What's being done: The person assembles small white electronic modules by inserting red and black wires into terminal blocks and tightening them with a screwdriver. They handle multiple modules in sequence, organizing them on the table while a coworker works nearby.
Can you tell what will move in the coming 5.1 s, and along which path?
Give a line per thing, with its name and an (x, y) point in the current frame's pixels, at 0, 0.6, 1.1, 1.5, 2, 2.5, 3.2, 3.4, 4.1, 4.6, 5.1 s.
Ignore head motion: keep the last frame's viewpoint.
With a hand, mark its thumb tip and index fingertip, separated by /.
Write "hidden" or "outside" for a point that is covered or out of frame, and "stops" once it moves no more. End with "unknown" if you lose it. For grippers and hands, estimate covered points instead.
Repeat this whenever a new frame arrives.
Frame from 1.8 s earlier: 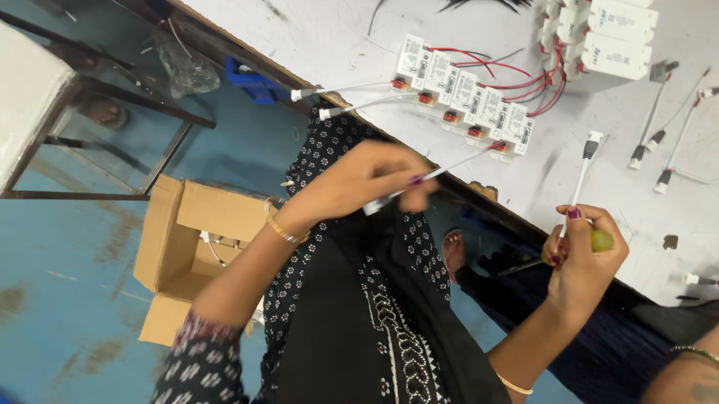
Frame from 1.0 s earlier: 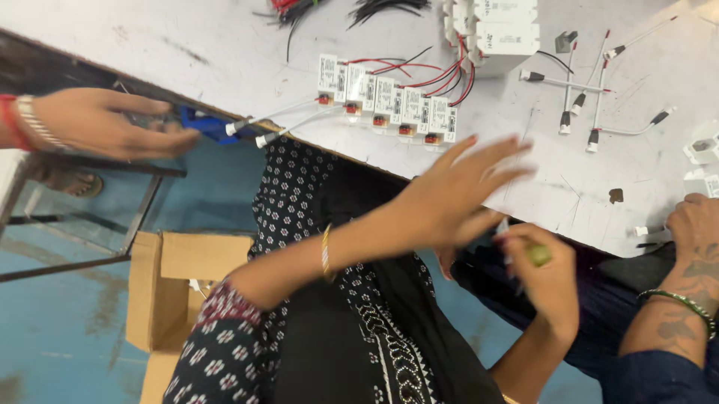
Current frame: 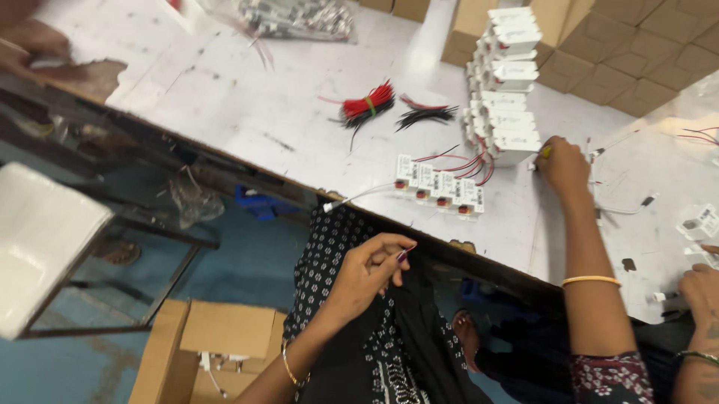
screwdriver with yellow-green handle: (545, 154) (560, 115) (472, 186) (457, 262) (439, 279) (468, 273) (470, 218) (499, 204) (489, 192) stops
white connector cable: (399, 255) (403, 239) (386, 233) (404, 251) (415, 249) (400, 271) (389, 219) (393, 223) (405, 223) stops
left hand: (400, 257)/(412, 243) (405, 242)/(405, 237) (385, 238)/(389, 236) (403, 254)/(406, 252) (410, 251)/(413, 248) (417, 272)/(418, 269) (401, 218)/(402, 215) (409, 221)/(410, 219) (421, 222)/(417, 219) stops
right hand: (536, 157)/(543, 148) (519, 95)/(523, 98) (441, 163)/(432, 162) (421, 252)/(417, 247) (426, 250)/(425, 250) (432, 264)/(431, 262) (432, 211)/(433, 181) (472, 182)/(469, 173) (554, 161)/(530, 175) (548, 159)/(525, 173) (547, 166)/(531, 175)

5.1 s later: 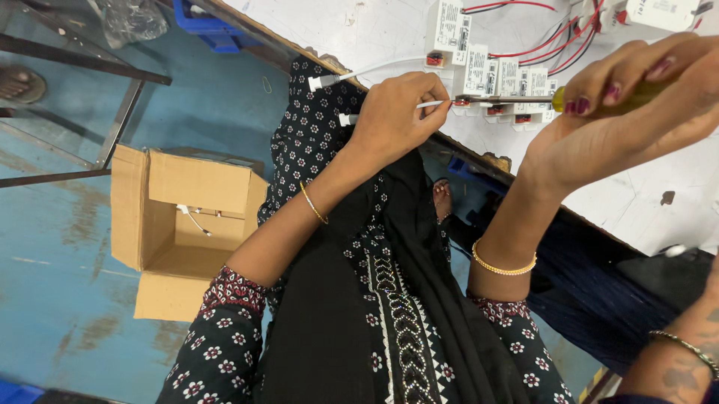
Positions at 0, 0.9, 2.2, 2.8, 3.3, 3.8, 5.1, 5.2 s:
screwdriver with yellow-green handle: (564, 99) (563, 102) (556, 101) (552, 99) (557, 98) (512, 158) (523, 131) (521, 137)
white connector cable: (422, 105) (396, 105) (437, 90) (436, 97) (437, 105) (461, 127) (469, 122) (468, 131)
left hand: (448, 105)/(438, 102) (451, 99)/(438, 91) (454, 98)/(441, 99) (453, 95)/(440, 90) (456, 87)/(453, 88) (449, 129)/(454, 122) (462, 118)/(464, 118) (455, 130)/(457, 133)
right hand: (708, 84)/(655, 83) (682, 92)/(667, 85) (644, 103)/(646, 90) (651, 81)/(646, 83) (669, 67)/(660, 72) (472, 132)/(475, 120) (483, 120)/(479, 108) (479, 127)/(475, 121)

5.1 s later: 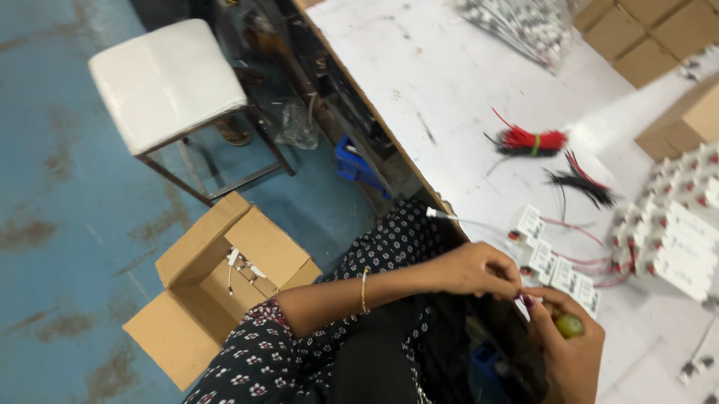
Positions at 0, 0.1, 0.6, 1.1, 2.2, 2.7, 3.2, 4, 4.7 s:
screwdriver with yellow-green handle: (564, 328) (562, 331) (551, 341) (574, 347) (595, 328) (602, 329) (619, 317) (620, 313) (609, 305)
white connector cable: (519, 299) (517, 304) (481, 278) (478, 264) (478, 268) (465, 264) (464, 266) (477, 266) (470, 259)
left hand: (516, 292)/(516, 294) (508, 297)/(507, 302) (486, 282)/(483, 285) (491, 271)/(487, 266) (492, 270)/(490, 264) stops
right hand: (532, 303)/(530, 293) (527, 306)/(525, 300) (545, 302)/(542, 305) (567, 312)/(562, 321) (633, 290)/(621, 302) (648, 291)/(632, 303) (698, 301)/(672, 306) (701, 299)/(673, 305) (692, 292)/(671, 296)

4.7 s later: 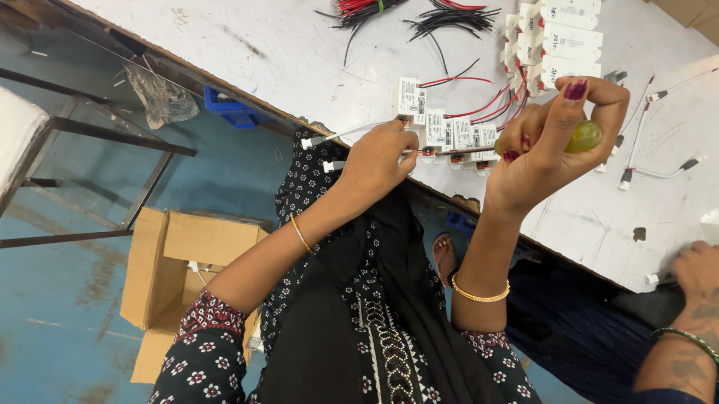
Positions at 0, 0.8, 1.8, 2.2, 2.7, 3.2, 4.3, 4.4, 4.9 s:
right hand: (579, 94)/(564, 107) (583, 92)/(555, 108) (567, 98)/(550, 113) (574, 109)/(558, 122) (576, 101)/(557, 118) (576, 101)/(557, 117) (573, 98)/(551, 117) (571, 98)/(551, 117) (569, 103)/(549, 120)

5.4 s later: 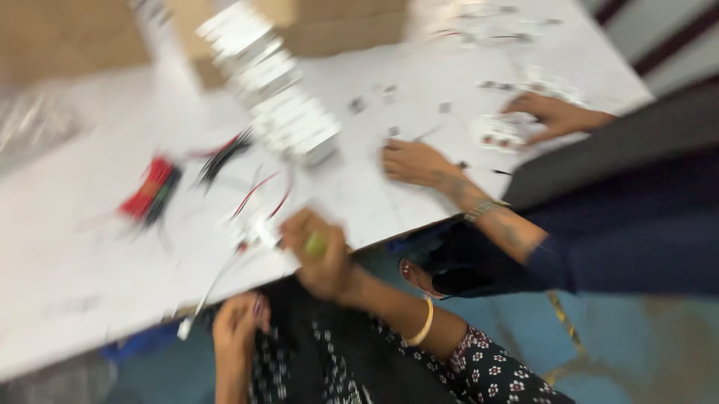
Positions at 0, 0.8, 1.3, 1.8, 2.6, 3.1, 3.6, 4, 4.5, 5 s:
screwdriver with yellow-green handle: (316, 245) (303, 229) (434, 187) (429, 190) (444, 200) (442, 202) (379, 243) (288, 278) (291, 261) (300, 261)
white connector cable: (285, 257) (285, 236) (418, 160) (417, 174) (434, 166) (431, 168) (363, 242) (224, 289) (226, 255) (232, 255)
white electronic module with cable: (245, 230) (237, 228) (389, 173) (410, 132) stops
white electronic module: (267, 232) (269, 228) (407, 171) (433, 135) stops
left hand: (255, 309)/(258, 304) (248, 241)/(225, 234) (405, 207)/(380, 181) (277, 230)/(274, 227) (120, 268)/(118, 259) (115, 255)/(113, 247) unknown
right hand: (291, 238)/(303, 233) (281, 224)/(287, 220) (417, 179)/(424, 175) (415, 185)/(416, 191) (430, 169)/(427, 177) (428, 170)/(424, 177) (348, 228)/(340, 232) (236, 292)/(227, 306) (239, 257)/(240, 272) (249, 253)/(251, 271)

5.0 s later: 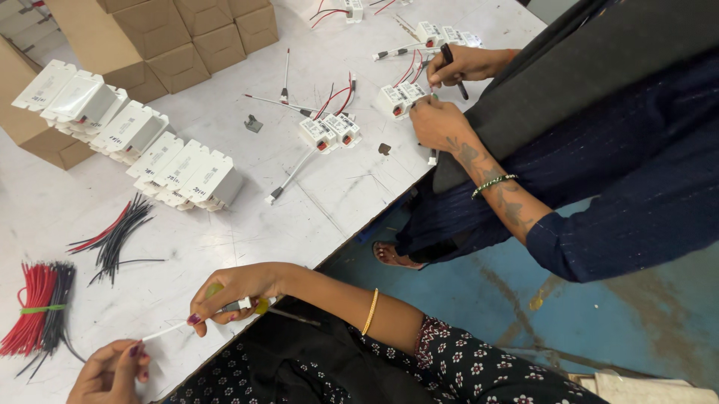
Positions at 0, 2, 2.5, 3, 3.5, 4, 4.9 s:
screwdriver with yellow-green handle: (256, 304) (249, 305) (256, 303) (271, 289) (277, 284) (277, 281) (283, 280)
white connector cable: (185, 323) (185, 325) (195, 324) (219, 299) (224, 292) (230, 290) (237, 289)
right hand: (194, 322)/(206, 336) (192, 319)/(200, 339) (202, 317)/(210, 334) (225, 295)/(237, 306) (231, 286)/(245, 296) (234, 286)/(248, 295) (243, 282)/(255, 291)

